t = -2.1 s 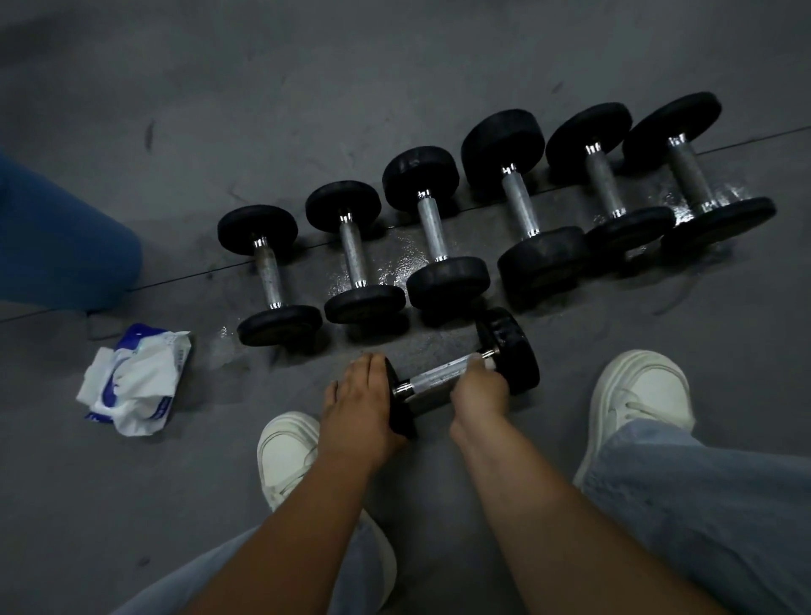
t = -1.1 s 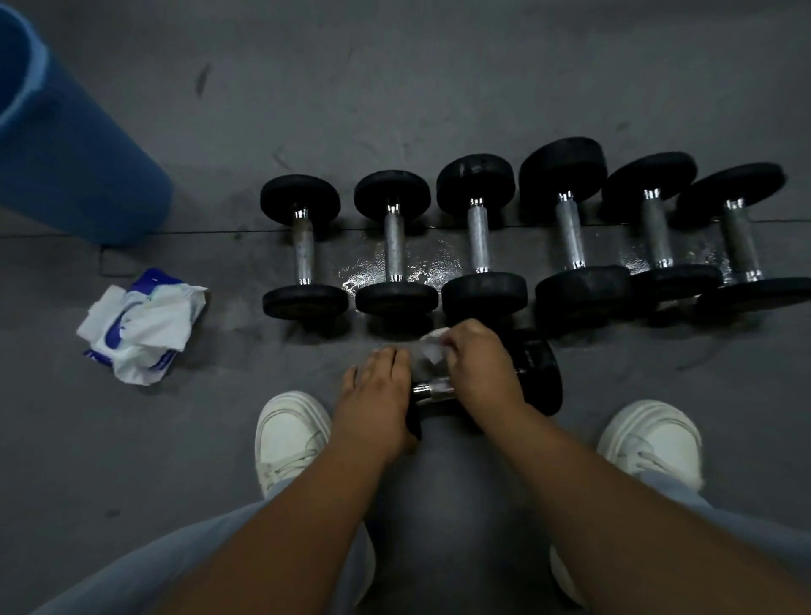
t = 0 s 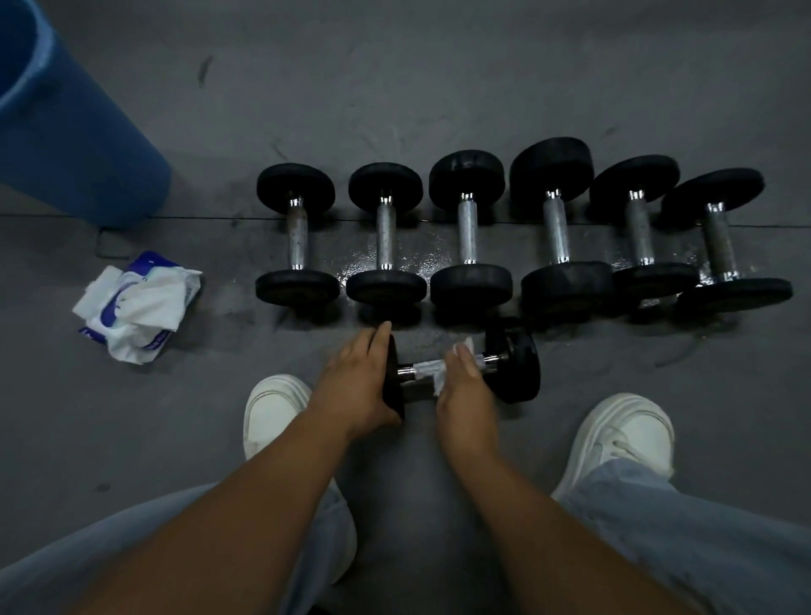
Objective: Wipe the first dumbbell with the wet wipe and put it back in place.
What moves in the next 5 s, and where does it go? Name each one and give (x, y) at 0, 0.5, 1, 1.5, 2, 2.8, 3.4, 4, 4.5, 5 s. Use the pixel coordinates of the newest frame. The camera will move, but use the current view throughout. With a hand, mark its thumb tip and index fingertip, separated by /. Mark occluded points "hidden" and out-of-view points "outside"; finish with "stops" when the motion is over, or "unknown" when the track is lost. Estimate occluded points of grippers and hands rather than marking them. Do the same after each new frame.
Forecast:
white wet wipe: (451, 364) (439, 373) (438, 373) (421, 377) (449, 368) (446, 351) (427, 368) (449, 348) (433, 351) (446, 354)
left hand: (398, 417)/(383, 321) (406, 423)/(376, 331) (404, 394)/(376, 323) (420, 388)/(379, 352) (405, 386)/(370, 345) (405, 366)/(371, 339) (408, 385)/(375, 345) (412, 412)/(375, 344) (417, 409)/(370, 342) (395, 383)/(363, 318)
right hand: (439, 367)/(434, 358) (435, 368)/(429, 356) (449, 367)/(446, 368) (423, 372)/(425, 364) (455, 369)/(453, 359) (445, 366)/(436, 357) (432, 370)/(425, 347) (460, 359)/(447, 347) (445, 364)/(434, 346) (453, 369)/(451, 354)

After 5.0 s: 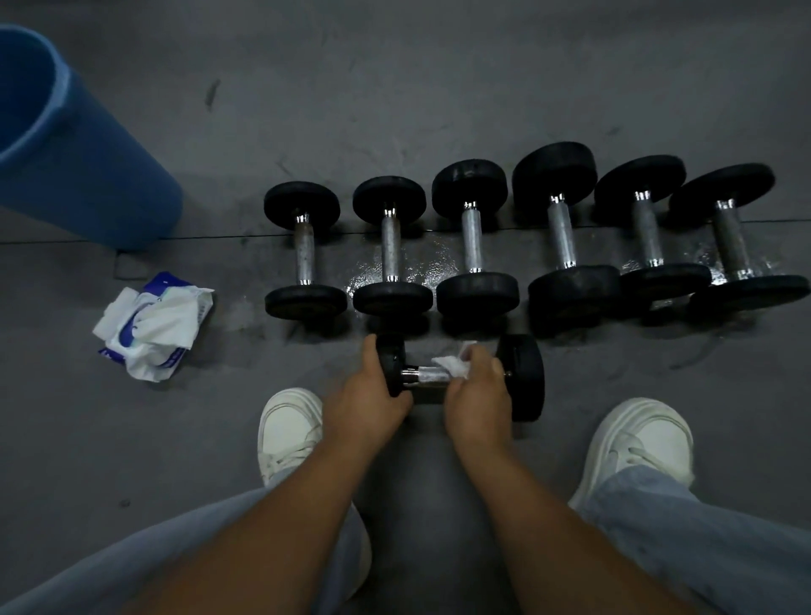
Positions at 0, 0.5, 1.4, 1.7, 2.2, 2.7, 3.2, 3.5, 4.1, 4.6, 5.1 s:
white wet wipe: (454, 364) (432, 354) (429, 365) (442, 355) (449, 352) (432, 359) (429, 361) (446, 354) (452, 366) (455, 363) (450, 371)
right hand: (461, 378)/(459, 363) (430, 376)/(429, 374) (435, 389)/(423, 381) (454, 367)/(445, 365) (450, 360)/(450, 348) (438, 371)/(432, 383) (434, 377)/(420, 355) (449, 378)/(455, 359) (471, 398)/(472, 356) (467, 400)/(465, 351) (472, 403)/(469, 356)

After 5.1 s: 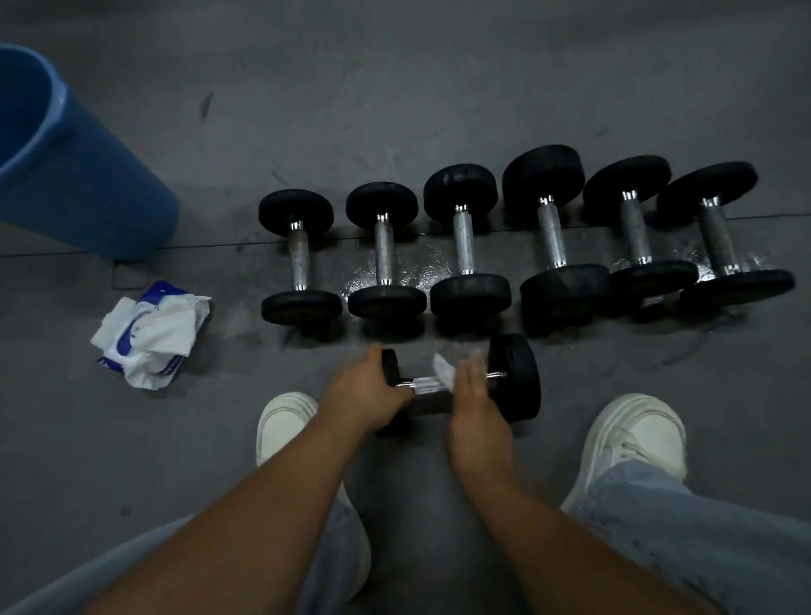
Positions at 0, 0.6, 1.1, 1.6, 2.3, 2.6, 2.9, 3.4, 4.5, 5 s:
white wet wipe: (445, 372) (447, 380) (451, 384) (428, 367) (424, 385) (455, 387) (448, 389) (426, 394) (444, 369) (468, 367)
left hand: (410, 386)/(379, 341) (405, 413)/(377, 352) (408, 387)/(359, 341) (412, 385)/(368, 333) (408, 434)/(401, 353) (403, 422)/(393, 337) (410, 420)/(389, 342) (410, 406)/(397, 343) (399, 391)/(377, 331) (404, 403)/(376, 332)
right hand: (466, 403)/(463, 357) (439, 425)/(425, 373) (434, 414)/(430, 371) (448, 378)/(432, 369) (446, 392)/(430, 392) (461, 395)/(451, 379) (466, 391)/(453, 386) (440, 387)/(433, 386) (454, 380)/(452, 373) (450, 399)/(441, 379)

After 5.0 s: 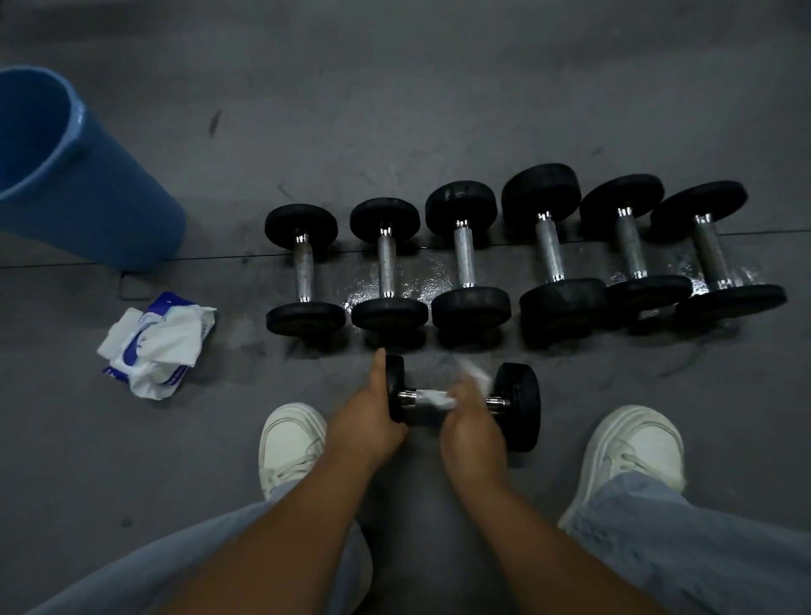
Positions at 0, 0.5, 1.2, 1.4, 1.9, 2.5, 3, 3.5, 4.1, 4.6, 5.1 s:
black dumbbell marked 5: (451, 401) (453, 399) (452, 400) (451, 399) (453, 398) (452, 393) (452, 393) (452, 393) (455, 393) (448, 384) (448, 382)
white wet wipe: (469, 378) (425, 403) (430, 383) (434, 386) (427, 380) (413, 379) (426, 384) (435, 385) (419, 373) (436, 363) (451, 356)
left hand: (406, 414)/(379, 344) (411, 414)/(379, 342) (404, 410)/(380, 341) (403, 412)/(381, 340) (403, 413)/(381, 340) (414, 379)/(380, 356) (409, 392)/(389, 366) (414, 399)/(399, 356) (415, 389)/(411, 367) (413, 418)/(375, 346) (414, 412)/(386, 357)
right hand: (451, 410)/(442, 390) (443, 390)/(435, 398) (432, 381)/(436, 377) (442, 392)/(436, 393) (444, 396)/(438, 389) (427, 395)/(422, 377) (443, 389)/(439, 376) (441, 384)/(441, 379) (443, 384)/(435, 374) (454, 406)/(455, 403) (454, 375)/(450, 371)

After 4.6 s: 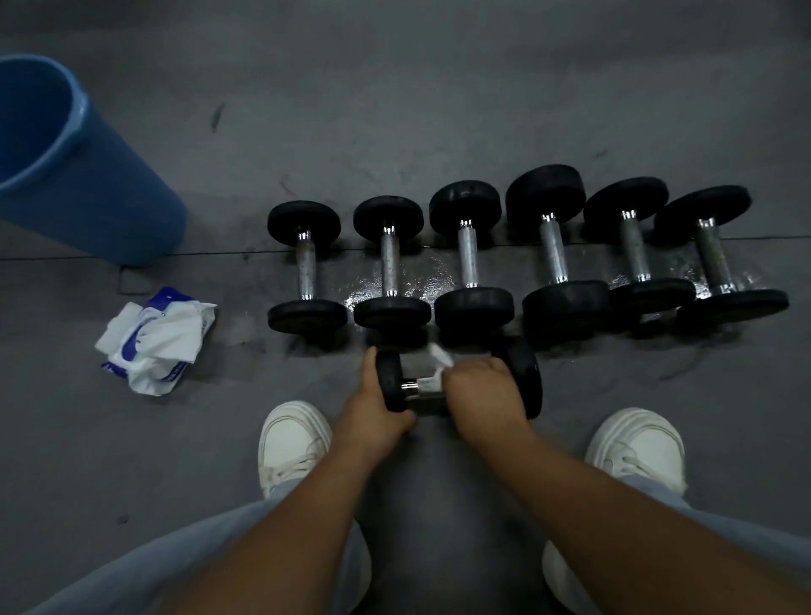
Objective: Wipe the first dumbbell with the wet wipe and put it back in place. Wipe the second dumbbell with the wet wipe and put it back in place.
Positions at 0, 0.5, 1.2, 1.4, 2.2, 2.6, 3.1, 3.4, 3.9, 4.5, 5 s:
black dumbbell marked 5: (451, 384) (451, 383) (450, 380) (425, 391) (422, 426) (327, 384) (157, 301) (168, 266) (220, 269) (215, 268) (210, 269)
white wet wipe: (438, 363) (454, 356) (498, 323) (551, 330) hidden hidden hidden hidden hidden hidden hidden
left hand: (416, 418)/(377, 346) (416, 412)/(388, 356) (421, 373)/(402, 301) (426, 382)/(449, 304) (458, 491)/(476, 377) (327, 446)/(352, 319) (161, 312)/(144, 196) (167, 273)/(143, 168) (224, 276)/(201, 188) (204, 282)/(202, 191) (291, 329)/(303, 288)
right hand: (456, 407)/(457, 403) (457, 375)/(453, 372) (518, 334)/(504, 310) (557, 355)/(552, 338) (540, 436)/(503, 367) (418, 344)/(373, 264) (277, 238)/(173, 152) (276, 232)/(192, 163) (289, 229)/(218, 165) (326, 257)/(258, 199) (345, 260)/(286, 205)

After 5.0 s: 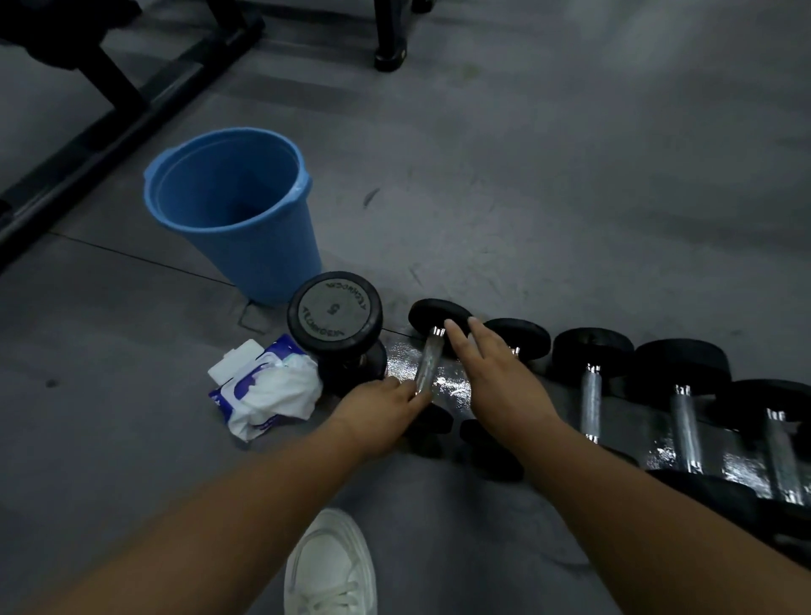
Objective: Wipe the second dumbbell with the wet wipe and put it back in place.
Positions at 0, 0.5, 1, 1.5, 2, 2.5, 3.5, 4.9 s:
small black dumbbell with thin plates: (430, 365) (415, 388) (361, 419) (523, 550) (567, 574) (579, 571) (574, 565) (574, 563)
white wet wipe: hidden hidden hidden hidden hidden (537, 578) (530, 549) (535, 576)
left hand: (404, 426)/(426, 387) (377, 429)/(382, 435) (280, 453)/(306, 448) (458, 539)/(469, 562) outside/(535, 526) outside/(525, 501) (528, 611)/(529, 505) (545, 612)/(530, 503)
right hand: (486, 380)/(452, 315) (428, 392)/(400, 362) (378, 417)/(367, 403) (554, 573)/(538, 541) (591, 597)/(581, 566) (555, 598)/(534, 566) (529, 596)/(522, 536) (526, 594)/(514, 580)

